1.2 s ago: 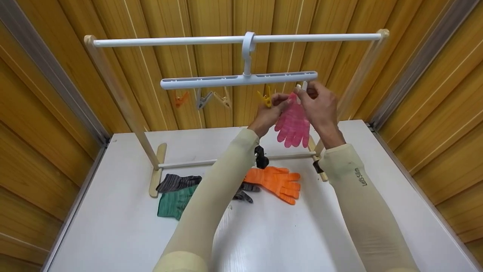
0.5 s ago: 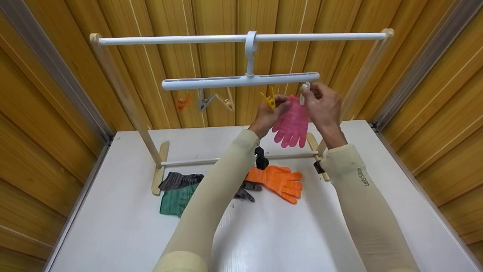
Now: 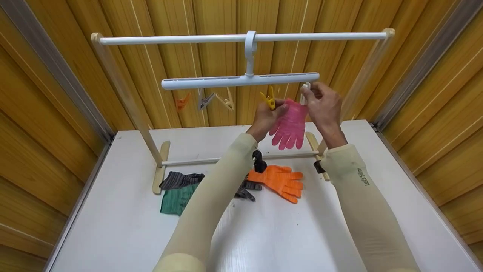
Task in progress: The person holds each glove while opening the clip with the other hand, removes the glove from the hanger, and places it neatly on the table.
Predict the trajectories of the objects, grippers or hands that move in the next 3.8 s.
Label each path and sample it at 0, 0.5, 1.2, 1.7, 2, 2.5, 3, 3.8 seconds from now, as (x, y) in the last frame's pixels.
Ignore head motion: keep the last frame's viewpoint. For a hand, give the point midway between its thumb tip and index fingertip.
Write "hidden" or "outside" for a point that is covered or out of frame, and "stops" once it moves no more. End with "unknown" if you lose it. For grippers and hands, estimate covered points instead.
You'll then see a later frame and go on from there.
pink glove: (290, 125) (287, 127) (276, 132) (266, 140) (259, 143) (252, 151) (240, 167) (234, 186)
white clip: (305, 92) (305, 90) (307, 88) (307, 87) (307, 87) (308, 87) (310, 87) (312, 85)
left hand: (292, 107) (287, 109) (273, 116) (258, 124) (250, 132) (239, 142) (228, 164) (219, 189)

